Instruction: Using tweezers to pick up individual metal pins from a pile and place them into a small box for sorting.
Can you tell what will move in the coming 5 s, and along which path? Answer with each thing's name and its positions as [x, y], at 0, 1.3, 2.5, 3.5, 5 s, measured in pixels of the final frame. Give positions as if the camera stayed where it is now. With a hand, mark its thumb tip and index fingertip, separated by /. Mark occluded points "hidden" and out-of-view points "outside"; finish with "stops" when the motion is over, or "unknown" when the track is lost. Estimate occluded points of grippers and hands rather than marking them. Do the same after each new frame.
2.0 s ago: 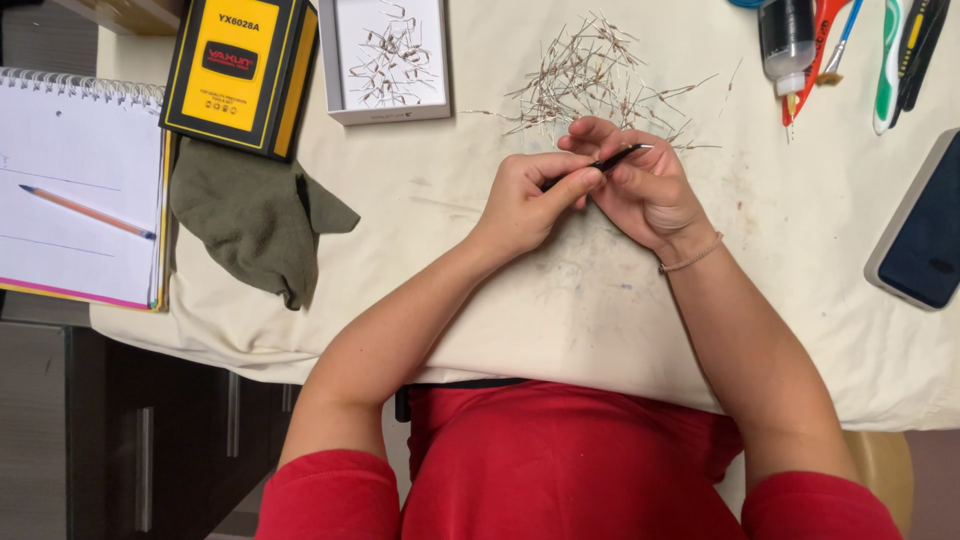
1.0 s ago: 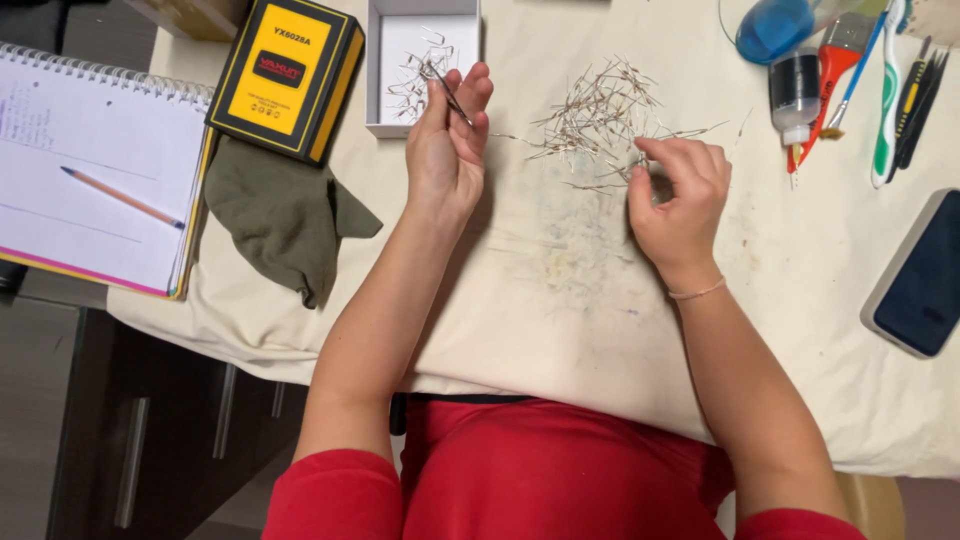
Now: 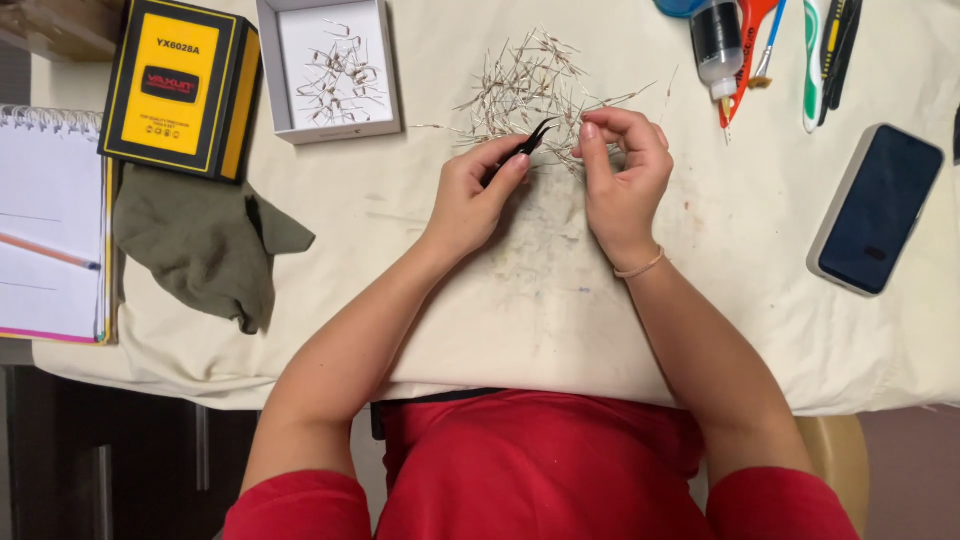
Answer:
black curved tweezers: [523, 150] [528, 159] [544, 170] [546, 176] [386, 85]
thin metal pin: [579, 120] [557, 138] [564, 153] [570, 157] hidden
left hand: [526, 157]/[534, 138] [528, 164]/[539, 162] [537, 178]/[550, 177] [544, 186]/[558, 179] [396, 98]/[409, 89]
right hand: [589, 124]/[585, 117] [557, 148]/[555, 144] [555, 164]/[549, 139] [550, 181]/[547, 146] [550, 153]/[546, 136]

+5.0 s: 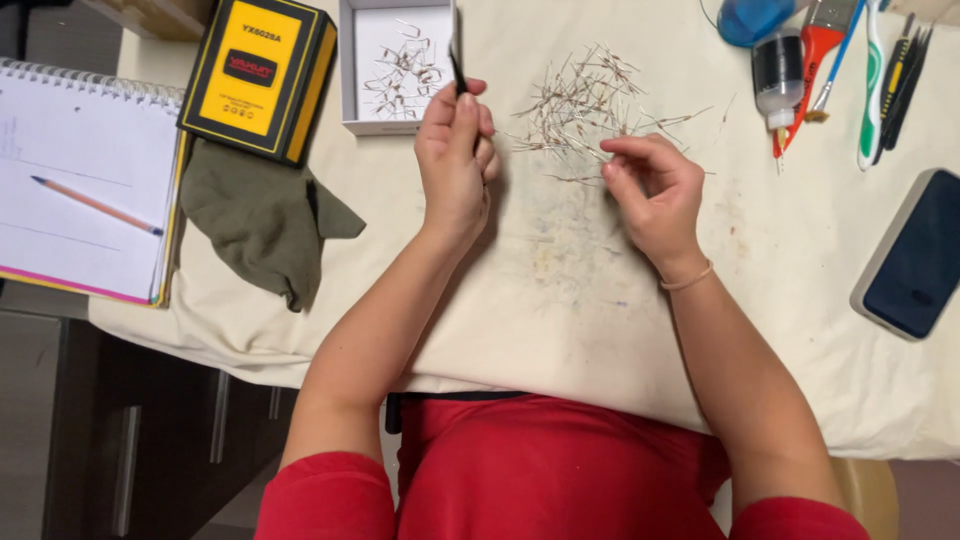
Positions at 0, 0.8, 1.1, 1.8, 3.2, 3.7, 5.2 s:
black curved tweezers: [461, 84] [432, 105] [511, 119] [580, 150] [594, 163] [601, 181] [607, 188]
thin metal pin: hidden hidden hidden hidden [609, 148] [615, 170] [622, 178]
left hand: [469, 97]/[482, 90] [406, 76]/[435, 68] [493, 94]/[503, 95] [574, 164]/[570, 160] [578, 172]/[591, 168] [585, 191]/[601, 181] [583, 200]/[592, 194]
right hand: [609, 163]/[606, 146] [599, 157]/[603, 166] [615, 153]/[612, 161] [591, 167]/[593, 168] [612, 161]/[611, 152] [610, 187]/[607, 156] [597, 201]/[605, 167]

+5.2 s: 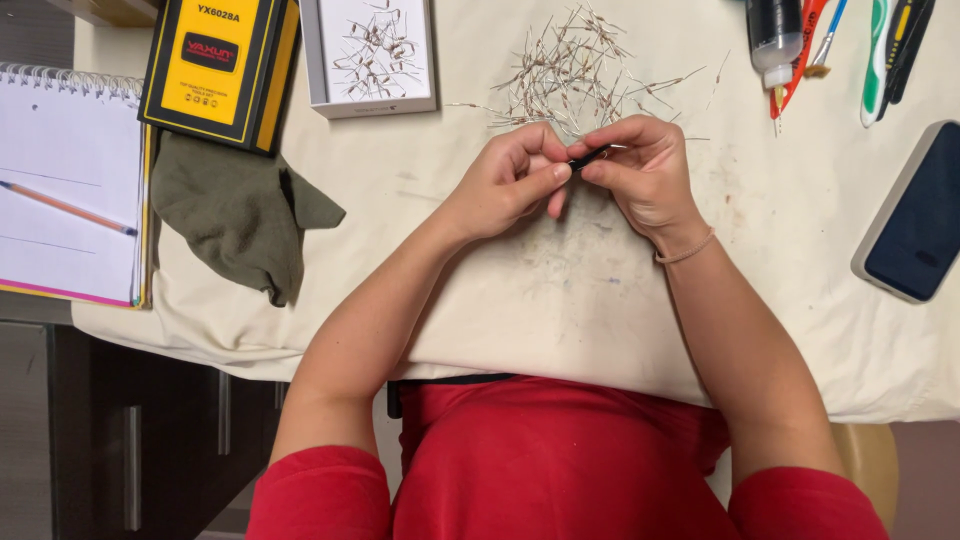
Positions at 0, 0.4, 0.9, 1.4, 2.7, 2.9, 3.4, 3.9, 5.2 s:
black curved tweezers: [582, 160] [580, 164] [587, 169] [553, 139] [541, 186] stops
thin metal pin: [606, 147] [609, 151] [614, 157] [601, 110] [564, 140] [569, 146] [566, 148] [579, 147] [566, 144]
left hand: [566, 173]/[575, 166] [566, 175]/[574, 169] [571, 178]/[579, 172] [557, 146]/[558, 136] [555, 145]/[564, 139] [558, 150]/[566, 144] [552, 148]/[562, 150] [566, 139]/[570, 141] [558, 143]/[562, 133]
right hand: [581, 173]/[588, 137] [592, 176]/[588, 132] [589, 185]/[580, 147] [612, 121]/[614, 113] [568, 159]/[569, 143] [571, 155]/[575, 158] [574, 159]/[569, 163] [584, 150]/[585, 154] [572, 148]/[573, 153]

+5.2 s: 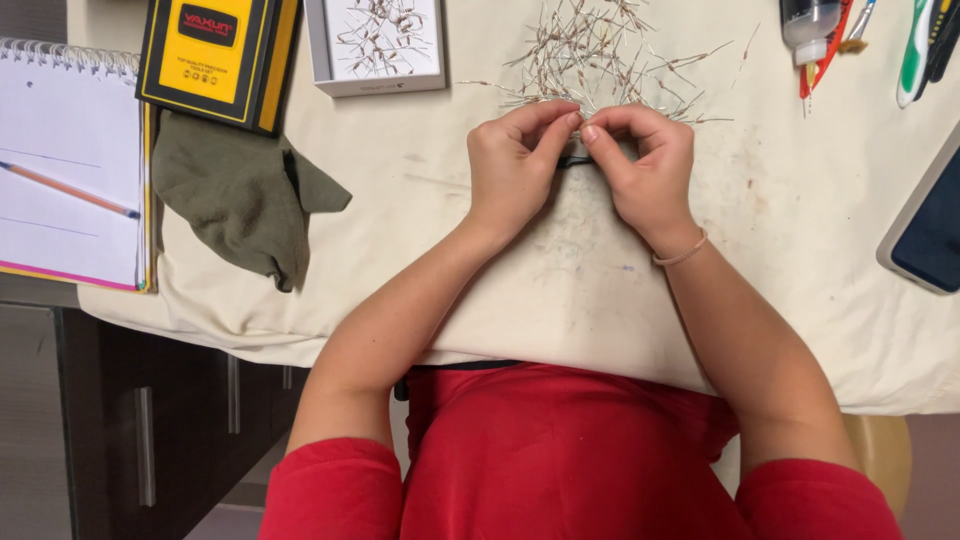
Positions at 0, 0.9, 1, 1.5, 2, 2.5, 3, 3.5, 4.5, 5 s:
black curved tweezers: [570, 162] [570, 162] [570, 162] [570, 162] [590, 139] [577, 118] [573, 121] [578, 123] [586, 148] [598, 152]
thin metal pin: hidden hidden hidden hidden hidden [623, 94] [618, 96] [617, 99] [621, 124] [633, 126]
left hand: [572, 120]/[576, 110] [575, 123]/[576, 97] [545, 91]/[542, 68] [549, 127]/[558, 105] [569, 150]/[568, 126] [576, 121]/[588, 112] [572, 119]/[585, 130] [572, 125]/[581, 140] [582, 146]/[589, 160] [584, 149]/[602, 153]
right hand: [587, 126]/[587, 131] [595, 119]/[593, 114] [608, 109]/[608, 98] [635, 92]/[672, 51] [644, 81]/[646, 84] [632, 95]/[631, 104] [616, 102]/[617, 105] [609, 110]/[614, 109] [596, 165]/[600, 123] [597, 149]/[606, 127]

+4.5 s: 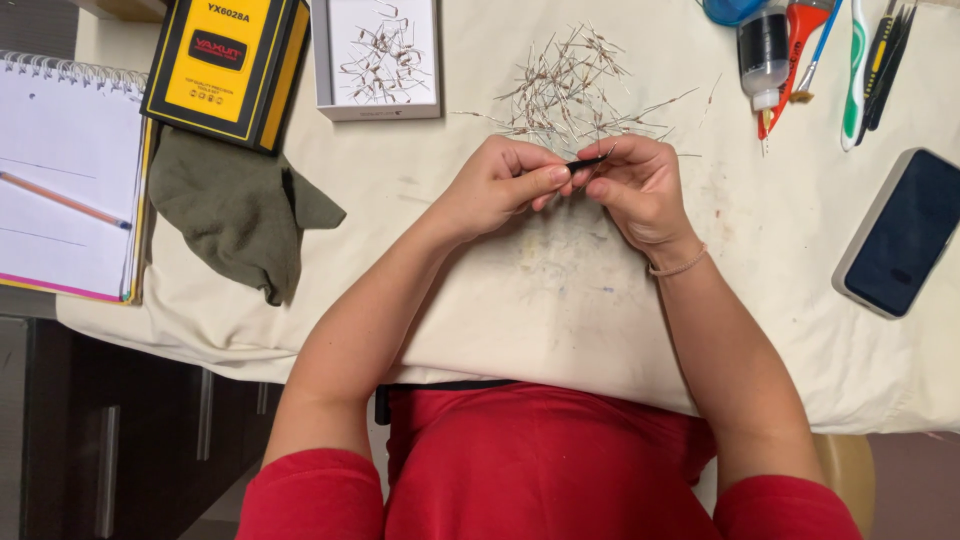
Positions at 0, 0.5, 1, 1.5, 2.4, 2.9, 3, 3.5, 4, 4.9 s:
black curved tweezers: [576, 165] [583, 170] [583, 172] [584, 177] [530, 104] [430, 59] [401, 51] [426, 79] [524, 106] [552, 146]
thin metal pin: [603, 154] [614, 157] [616, 157] [618, 166] [552, 76] [431, 11] outside hidden hidden hidden
left hand: [568, 172]/[574, 186] [570, 175]/[586, 180] [570, 178]/[580, 191] [573, 184]/[582, 198] [525, 117]/[542, 113] [438, 73]/[465, 70] [410, 59]/[432, 59] [419, 54]/[448, 56] [524, 118]/[536, 121] [553, 157]/[566, 153]
right hand: [581, 191]/[584, 154] [581, 177]/[590, 157] [587, 183]/[606, 119] [583, 191]/[587, 152] [582, 189]/[583, 126] [573, 157]/[572, 141] [585, 152]/[583, 138] [570, 165]/[577, 165] [578, 156]/[581, 159] [637, 124]/[657, 125]

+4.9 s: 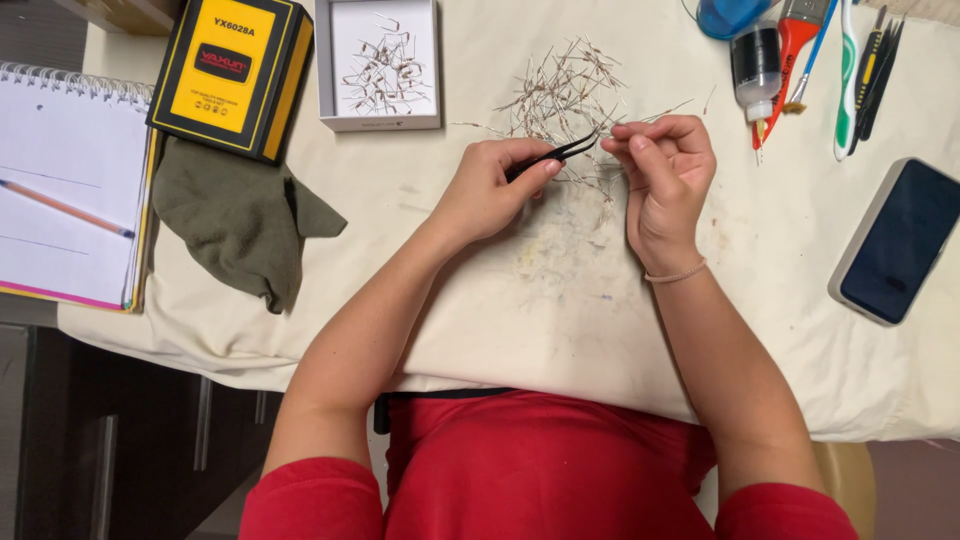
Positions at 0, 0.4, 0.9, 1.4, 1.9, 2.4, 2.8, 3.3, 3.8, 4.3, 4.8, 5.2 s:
black curved tweezers: [552, 154] [558, 154] [558, 155] [558, 157] [559, 160] [559, 161] [568, 175] [577, 183] [577, 183] [579, 184] [581, 187] [575, 163]
thin metal pin: [606, 137] [595, 138] [602, 148] [594, 147] [596, 147] [596, 148] [600, 166] [609, 176] [612, 172] [617, 170] [622, 172] [620, 131]
left hand: [553, 165]/[565, 161] [554, 161]/[567, 164] [558, 161]/[567, 169] [554, 161]/[564, 171] [554, 167]/[563, 175] [555, 167]/[563, 179] [560, 182]/[568, 195] [568, 192]/[578, 201] [567, 192]/[580, 199] [568, 194]/[586, 193] [564, 196]/[548, 172] [562, 175]/[537, 169]
right hand: [635, 133]/[654, 135] [603, 153]/[613, 151] [606, 151]/[611, 152] [592, 159]/[595, 155] [592, 159]/[591, 158] [591, 160]/[589, 157] [596, 178]/[598, 146] [586, 196]/[589, 168] [590, 205]/[588, 164] [584, 201]/[587, 166] [570, 203]/[576, 168] [572, 188]/[576, 161]

